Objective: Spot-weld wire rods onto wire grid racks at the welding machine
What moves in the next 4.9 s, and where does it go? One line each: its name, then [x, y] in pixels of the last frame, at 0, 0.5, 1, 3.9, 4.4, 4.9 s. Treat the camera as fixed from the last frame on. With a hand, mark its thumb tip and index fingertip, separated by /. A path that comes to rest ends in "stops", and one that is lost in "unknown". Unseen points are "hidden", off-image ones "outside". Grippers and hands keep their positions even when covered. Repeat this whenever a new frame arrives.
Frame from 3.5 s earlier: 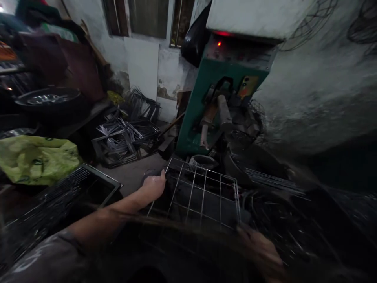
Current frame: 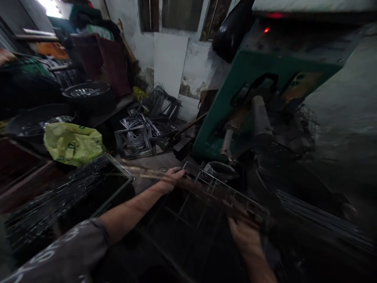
wire grid rack: [203, 212] [201, 212] [201, 212] [221, 212] [216, 222] [221, 217]
small rectangular wire loop: hidden hidden hidden [241, 174] [238, 182] [239, 185]
left hand: [187, 170]/[187, 174] [183, 171]/[185, 174] [178, 163]/[179, 166] [199, 170]/[204, 176] [196, 174]/[198, 182] [198, 173]/[201, 183]

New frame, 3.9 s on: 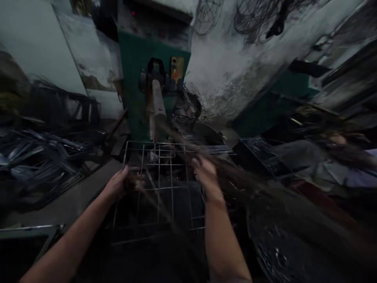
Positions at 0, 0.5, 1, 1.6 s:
wire grid rack: [162, 191] [161, 202] [163, 195] [154, 190]
small rectangular wire loop: [164, 151] [165, 158] [166, 160] [163, 160]
left hand: [129, 168]/[137, 170] [128, 173]/[133, 180] stops

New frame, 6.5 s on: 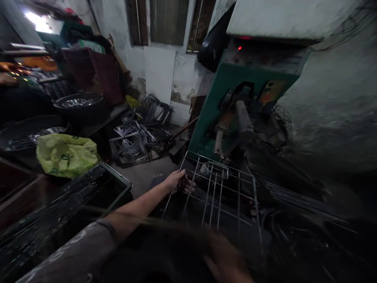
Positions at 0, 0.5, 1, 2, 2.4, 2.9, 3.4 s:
wire grid rack: [212, 202] [213, 198] [213, 196] [218, 181] [222, 182] [219, 152] [212, 140]
small rectangular wire loop: [219, 171] [219, 166] [220, 165] [224, 152] [224, 152] [206, 129] [205, 120]
straight wire rod: [213, 201] [214, 198] [214, 197] [220, 182] [222, 182] [216, 152] [212, 140]
left hand: [186, 169]/[187, 177] [186, 166]/[186, 173] [185, 164]/[185, 171] [193, 153]/[194, 160] [193, 152]/[194, 159] [184, 140]/[188, 144] [182, 130]/[184, 134]
right hand: [212, 255]/[204, 229] [215, 249]/[205, 229] [214, 249]/[201, 228] [221, 221]/[213, 206] [224, 220]/[215, 205] [234, 177]/[233, 174] [230, 157]/[225, 155]

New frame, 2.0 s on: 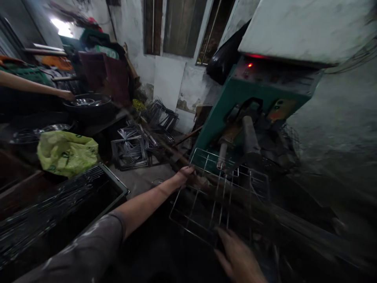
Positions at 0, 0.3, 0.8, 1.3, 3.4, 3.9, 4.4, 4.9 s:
wire grid rack: [221, 199] [225, 201] [223, 167] [216, 153] hidden [209, 188] [213, 187] [208, 182]
small rectangular wire loop: [229, 168] [229, 168] [211, 141] [211, 132] hidden hidden hidden hidden
straight wire rod: [223, 201] [225, 201] [220, 166] [216, 153] hidden hidden hidden hidden
left hand: [196, 165]/[195, 172] [196, 164]/[196, 172] [187, 150]/[190, 154] [185, 140]/[188, 144] unknown
right hand: [221, 247]/[213, 228] [225, 246]/[216, 226] [238, 197]/[237, 193] [234, 173]/[229, 171] unknown

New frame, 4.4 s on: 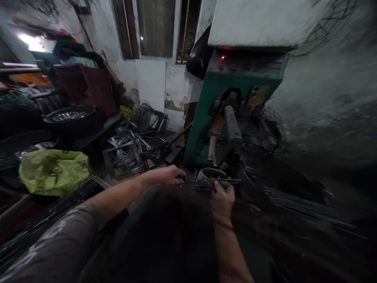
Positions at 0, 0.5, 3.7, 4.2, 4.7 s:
wire grid rack: [203, 182] [198, 178] [226, 187] [225, 180] [224, 172]
right hand: [215, 180]/[221, 184] [215, 174]/[222, 178] [247, 221]/[248, 222] [212, 177]/[217, 179] [214, 170]/[220, 174]

